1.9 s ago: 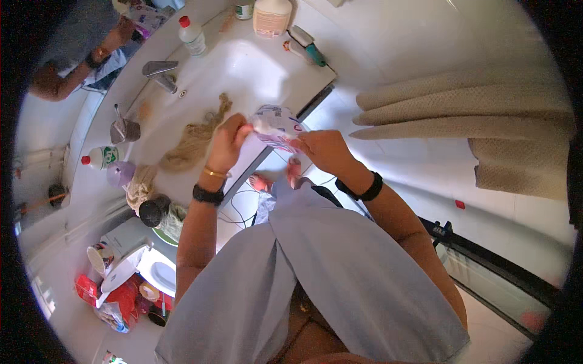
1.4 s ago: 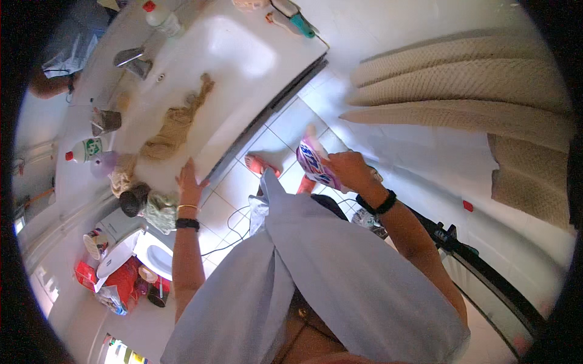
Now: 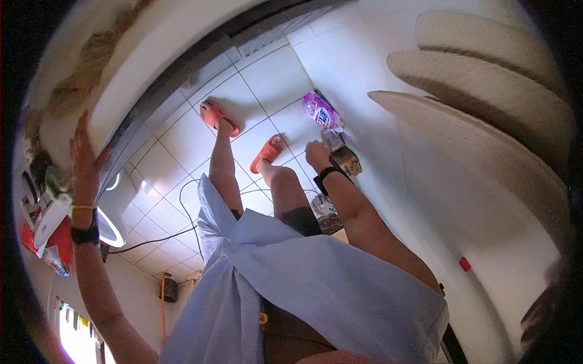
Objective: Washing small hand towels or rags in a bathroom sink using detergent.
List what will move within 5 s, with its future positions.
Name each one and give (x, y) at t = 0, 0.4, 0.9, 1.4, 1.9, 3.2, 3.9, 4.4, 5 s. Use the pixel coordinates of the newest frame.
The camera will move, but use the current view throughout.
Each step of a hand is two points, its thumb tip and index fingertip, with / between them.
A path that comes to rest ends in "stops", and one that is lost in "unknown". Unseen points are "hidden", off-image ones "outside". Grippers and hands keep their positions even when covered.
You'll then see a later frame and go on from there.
tan rag: (84, 66) (84, 66) (105, 59) (105, 72) (111, 72) (82, 75) (75, 77) (63, 85) (73, 76)
left hand: (109, 145)/(88, 114) (134, 143)/(102, 107) (94, 64)/(115, 58) (115, 49)/(130, 37) (123, 50)/(133, 42) (87, 46)/(100, 20) (83, 48)/(101, 18) (61, 52)/(80, 20) (74, 41)/(94, 17)
right hand: (309, 150)/(310, 151) (204, 119)/(197, 110) outside (121, 53)/(124, 49) outside (84, 38)/(83, 26) unknown

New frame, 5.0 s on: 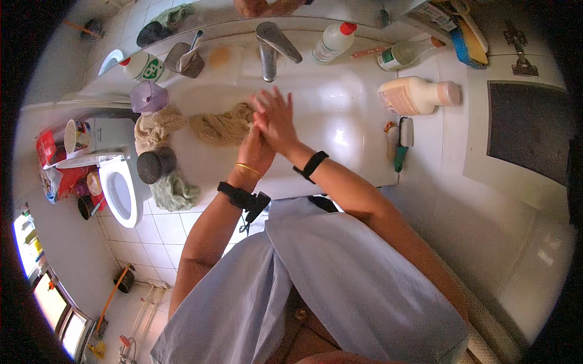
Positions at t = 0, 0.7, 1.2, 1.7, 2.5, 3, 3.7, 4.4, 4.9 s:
tan rag: (226, 126) (232, 131) (261, 118) (244, 119) (235, 123) (266, 115) (265, 115) (253, 115) (262, 119)
left hand: (255, 122)/(268, 114) (262, 146)/(271, 152) (220, 131)/(214, 128) (233, 131)/(237, 121) (235, 120)/(246, 119) (237, 130)/(240, 130) (233, 129)/(239, 128) (233, 129)/(237, 127) (233, 125)/(241, 127)
right hand: (253, 121)/(255, 100) (258, 146)/(255, 134) (310, 121)/(317, 93) (236, 136)/(233, 132) (239, 141)/(237, 134) (275, 121)/(278, 110) (272, 115)/(276, 106) (266, 116)/(269, 107) (279, 102)/(287, 92)

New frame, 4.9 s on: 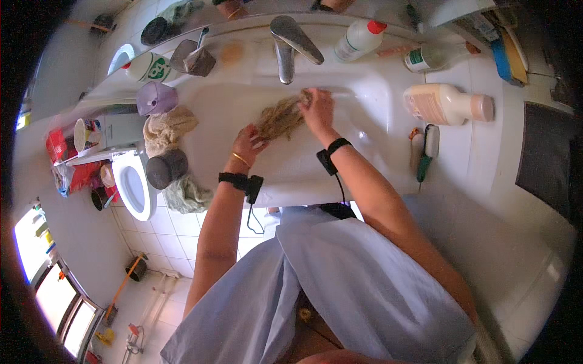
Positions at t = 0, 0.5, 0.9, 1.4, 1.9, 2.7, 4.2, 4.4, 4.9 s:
tan rag: (279, 118) (263, 132) (258, 130) (282, 115) (270, 131) (246, 139) (258, 130) (255, 130) (392, 174)
left hand: (248, 124)/(257, 126) (274, 137)/(271, 131) (249, 127)/(259, 126) (248, 132)/(252, 128) (250, 116)/(268, 114) (230, 117)/(257, 112) (268, 124)/(264, 106) (253, 124)/(267, 110) (239, 158)/(239, 150)
right hand: (298, 101)/(306, 91) (258, 128)/(266, 124) (259, 137)/(259, 127) (309, 99)/(317, 91) (262, 115)/(264, 112) (236, 142)/(239, 127) (274, 103)/(269, 118) (242, 133)/(252, 119) (383, 170)/(400, 157)

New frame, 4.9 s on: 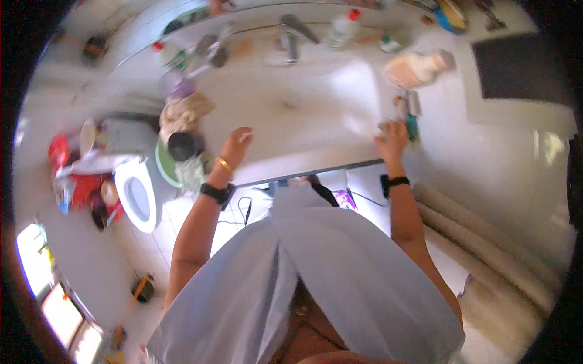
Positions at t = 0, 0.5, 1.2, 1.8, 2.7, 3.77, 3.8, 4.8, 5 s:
green striped rag: (193, 173) (199, 173) (263, 131) (295, 117) (284, 102) (285, 109) (286, 105) (262, 109) (262, 122)
left hand: (252, 136)/(251, 131) (218, 183)/(211, 170) (243, 140)/(239, 132) (300, 129)/(300, 111) (257, 140)/(258, 124) (260, 110)/(265, 113) (262, 108)/(263, 110) (250, 107)/(261, 107) (253, 102)/(267, 103)
right hand: (378, 137)/(390, 122) (307, 139)/(306, 120) (283, 130)/(277, 116) (307, 119)/(301, 95) (335, 127)/(335, 110) (289, 93)/(295, 89) (301, 87)/(308, 83) (259, 120)/(263, 109) (253, 117)/(257, 115)

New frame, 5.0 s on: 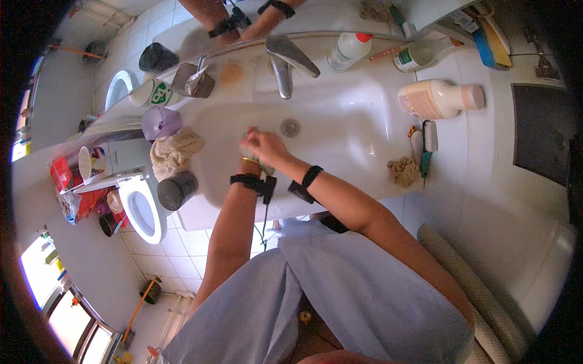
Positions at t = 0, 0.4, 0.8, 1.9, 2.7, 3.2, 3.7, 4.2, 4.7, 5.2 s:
green striped rag: (258, 155) (278, 132) (282, 140) (248, 145) (259, 143) (254, 144) (270, 131) (282, 129) (257, 148) (271, 147)
left hand: (249, 127)/(265, 127) (249, 136)/(257, 136) (256, 130)/(270, 129) (241, 134)/(255, 130) (254, 132)/(266, 130) (243, 131)/(259, 128) (253, 137)/(258, 136) (260, 132)/(264, 131) (247, 127)/(258, 134) (261, 137)/(267, 134)
right hand: (249, 150)/(253, 144) (290, 128)/(297, 113) (280, 115)/(287, 114) (248, 160)/(248, 151) (253, 140)/(261, 138) (251, 160)/(252, 150) (284, 136)/(288, 121) (298, 112)/(303, 104) (246, 169)/(257, 163) (263, 130)/(271, 135)

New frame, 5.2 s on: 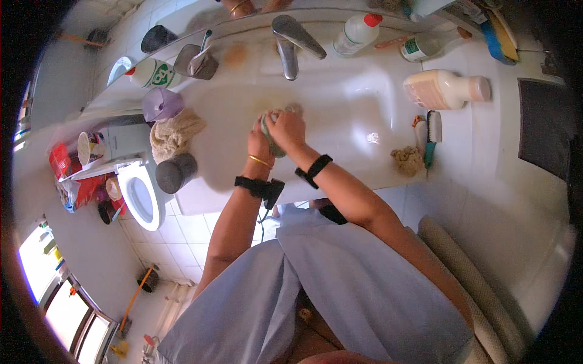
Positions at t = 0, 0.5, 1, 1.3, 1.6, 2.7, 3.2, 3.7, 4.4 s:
green striped rag: (273, 132) (287, 108) (278, 111) (276, 121) (279, 125) (281, 115) (259, 119) (259, 120) (265, 120)
left hand: (263, 121)/(270, 119) (255, 129)/(258, 124) (265, 123)/(274, 125) (269, 128)/(275, 128) (253, 132)/(252, 124) (255, 127)/(262, 127) (264, 116)/(278, 115) (264, 113)/(283, 114) (276, 116)/(290, 107)
right hand: (266, 113)/(273, 119) (321, 132)/(323, 123) (289, 110)/(290, 107) (288, 131)/(289, 125) (306, 114)/(309, 109) (307, 98)/(314, 96) (269, 119)/(270, 117) (268, 147)/(269, 135) (279, 103)/(286, 91)

